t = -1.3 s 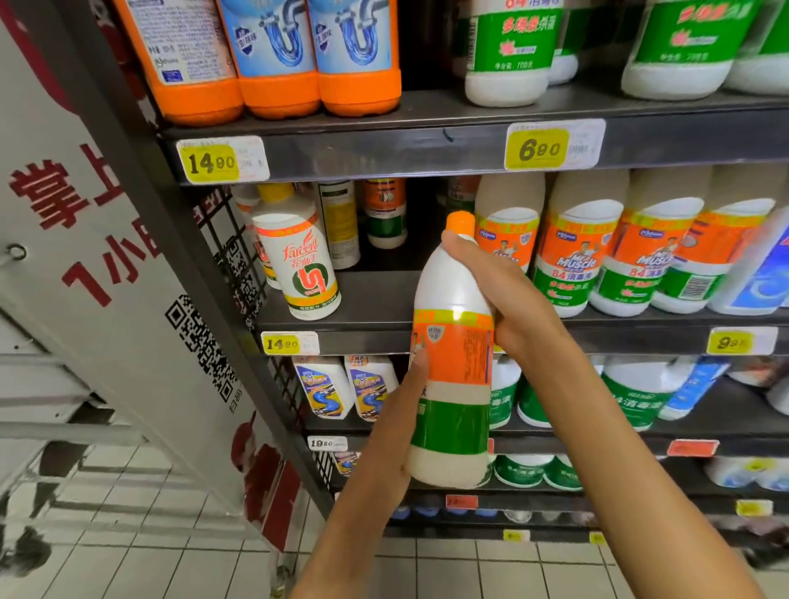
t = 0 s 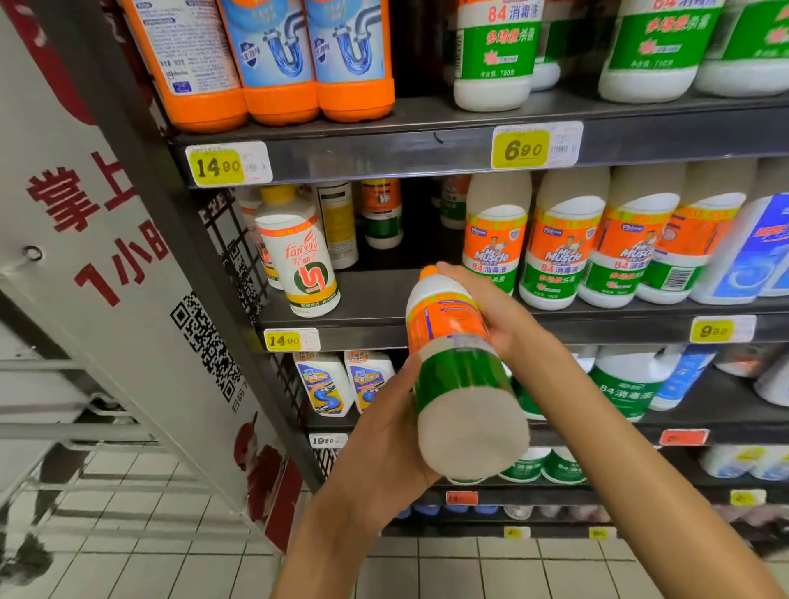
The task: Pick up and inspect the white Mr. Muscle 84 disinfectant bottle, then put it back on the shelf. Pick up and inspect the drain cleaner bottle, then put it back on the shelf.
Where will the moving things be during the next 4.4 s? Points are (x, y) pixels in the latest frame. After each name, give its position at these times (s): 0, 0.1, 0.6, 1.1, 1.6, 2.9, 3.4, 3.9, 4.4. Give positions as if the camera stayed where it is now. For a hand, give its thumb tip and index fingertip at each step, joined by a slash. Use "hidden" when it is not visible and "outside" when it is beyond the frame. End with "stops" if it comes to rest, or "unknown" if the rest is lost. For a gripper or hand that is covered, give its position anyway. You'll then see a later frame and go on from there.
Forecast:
white Mr. Muscle 84 disinfectant bottle with orange cap: (456, 364) (450, 358) (440, 299) (457, 291) (447, 304) (413, 247) (414, 231) stops
white drain cleaner bottle with yellow cap: (297, 256) (297, 256) (297, 256) (297, 256) (297, 256) (297, 256) (297, 256) (306, 261) (349, 290)
left hand: (450, 384)/(483, 364) (459, 383)/(480, 361) (453, 400)/(425, 333) (445, 367)/(444, 327) (419, 334)/(463, 334) (408, 284)/(398, 255) (318, 267)/(304, 243) (339, 287)/(294, 266) (363, 315)/(348, 300)
right hand: (432, 265)/(428, 283) (432, 248)/(426, 262) (430, 307)/(426, 214) (456, 227)/(424, 196) (463, 206)/(422, 209) (406, 226)/(434, 225) (412, 221)/(437, 199) (296, 239)/(322, 220) (327, 221)/(324, 227)

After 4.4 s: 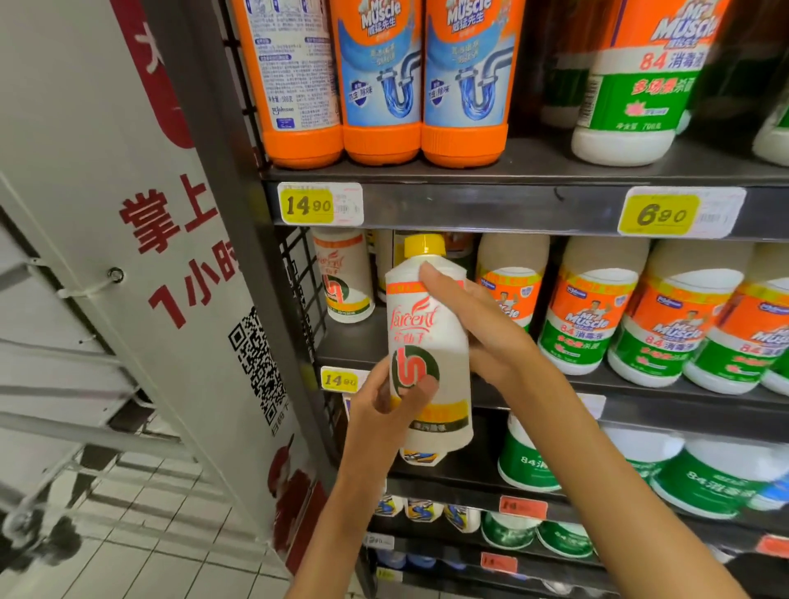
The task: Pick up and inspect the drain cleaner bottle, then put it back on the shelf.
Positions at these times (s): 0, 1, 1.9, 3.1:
white drain cleaner bottle with yellow cap: (429, 348) (452, 373) (436, 360) (408, 305)
left hand: (446, 382)/(423, 356) (418, 377)/(452, 376) (454, 408)/(410, 371) (437, 353)/(390, 306)
right hand: (419, 275)/(407, 274) (453, 282)/(431, 294) (428, 288)/(424, 284) (381, 288)/(415, 248)

